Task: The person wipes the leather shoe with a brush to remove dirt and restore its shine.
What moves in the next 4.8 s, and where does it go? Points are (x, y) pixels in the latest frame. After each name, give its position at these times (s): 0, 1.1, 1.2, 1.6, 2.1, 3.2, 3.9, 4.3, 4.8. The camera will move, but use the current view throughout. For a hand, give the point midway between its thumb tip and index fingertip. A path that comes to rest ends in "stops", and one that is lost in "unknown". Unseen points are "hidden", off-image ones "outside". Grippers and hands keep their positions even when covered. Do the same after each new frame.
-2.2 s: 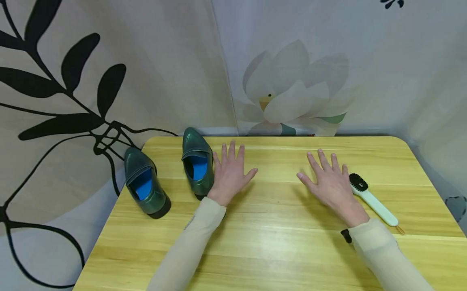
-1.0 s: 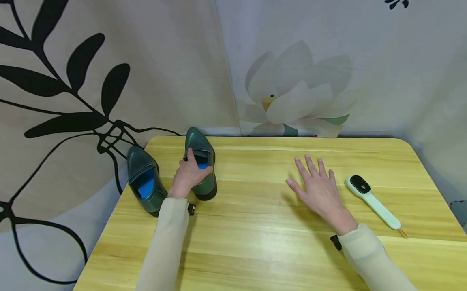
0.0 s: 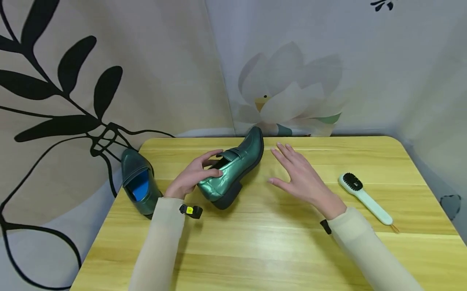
green leather loafer: (233, 167) (261, 171) (265, 171) (278, 176) (278, 177) (283, 177) (283, 174) stops
pale green shoe brush: (365, 197) (365, 197) (365, 197) (365, 197) (365, 197) (363, 194) (373, 179) (354, 177) (307, 180)
left hand: (218, 162) (242, 161) (246, 161) (255, 165) (254, 170) (257, 169) (260, 167) (270, 166) (258, 167)
right hand: (266, 165) (271, 168) (274, 171) (286, 176) (285, 178) (355, 194) (367, 187) (342, 177) (298, 182)

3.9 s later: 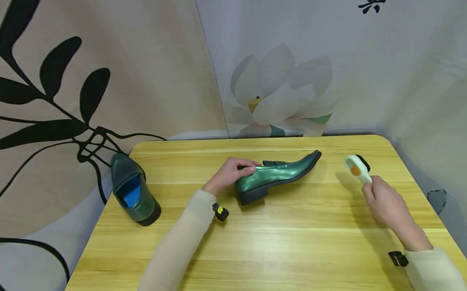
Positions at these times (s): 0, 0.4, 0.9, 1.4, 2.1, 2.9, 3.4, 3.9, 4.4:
green leather loafer: (277, 175) (283, 173) (279, 173) (285, 170) (287, 172) (288, 170) (285, 173) stops
pale green shoe brush: (364, 177) (346, 176) (301, 180) (284, 186) (291, 176) (280, 182) (309, 173) (305, 176) (304, 177)
left hand: (254, 168) (264, 167) (252, 168) (257, 167) stops
right hand: (359, 185) (334, 176) (292, 183) (277, 189) (283, 179) (277, 184) (302, 178) (299, 181) (296, 179)

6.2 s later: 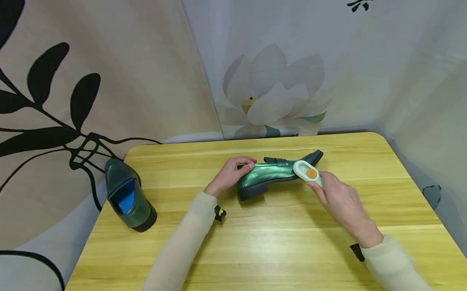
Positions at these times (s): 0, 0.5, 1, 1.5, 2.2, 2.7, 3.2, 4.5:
pale green shoe brush: (316, 178) (273, 179) (300, 172) (316, 167) (332, 159) (313, 177) (339, 155) (331, 154)
right hand: (308, 180) (269, 179) (294, 174) (309, 174) (325, 163) (307, 179) (332, 159) (323, 157)

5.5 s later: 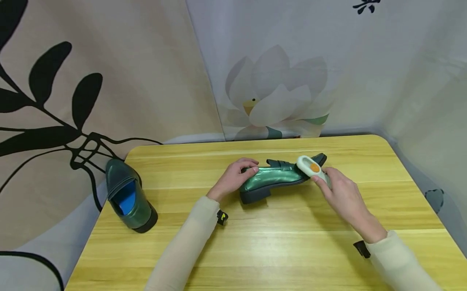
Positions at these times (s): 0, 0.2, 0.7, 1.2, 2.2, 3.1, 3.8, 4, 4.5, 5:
pale green shoe brush: (320, 173) (337, 161) (333, 171) (328, 174) (297, 189) (292, 186) (274, 178) (269, 186) (291, 181) (303, 179)
right hand: (313, 173) (329, 162) (324, 171) (319, 178) (289, 190) (287, 186) (266, 181) (265, 185) (286, 182) (297, 180)

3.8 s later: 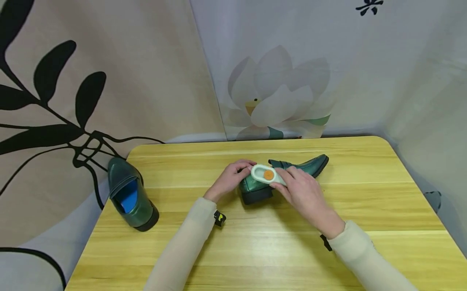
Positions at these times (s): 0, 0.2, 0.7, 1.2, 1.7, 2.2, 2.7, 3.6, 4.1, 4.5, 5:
green leather loafer: (283, 171) (284, 172) (286, 172) (283, 176) (283, 176) (283, 176) (283, 176) (284, 176) (284, 176) (286, 177) (286, 181)
pale green shoe brush: (275, 178) (270, 186) (292, 181) (304, 179) (317, 178) (312, 181) (316, 179) (341, 162) (339, 163) (344, 155) (331, 176)
left hand: (249, 171) (250, 170) (256, 169) (256, 169) (256, 169) (256, 168) (256, 169) (257, 169) (257, 169) (259, 171) (260, 175)
right hand: (267, 181) (266, 185) (287, 182) (298, 181) (309, 180) (306, 181) (310, 180) (334, 164) (332, 163) (339, 155) (326, 176)

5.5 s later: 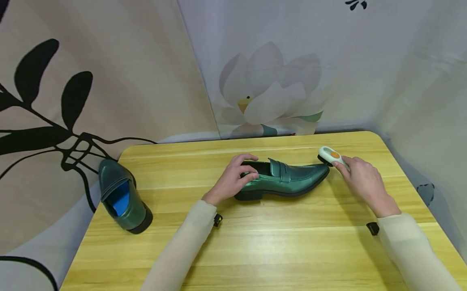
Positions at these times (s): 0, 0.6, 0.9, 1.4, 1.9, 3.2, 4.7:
green leather loafer: (281, 179) (280, 171) (278, 167) (278, 171) (277, 172) (277, 169) (276, 175)
pale green shoe brush: (339, 160) (341, 156) (340, 157) (336, 160) (326, 164) (292, 185) (285, 164)
left hand: (253, 177) (253, 166) (252, 167) (252, 176) (253, 169) (254, 173) (254, 173)
right hand: (333, 161) (335, 157) (334, 158) (329, 160) (321, 163) (285, 184) (278, 166)

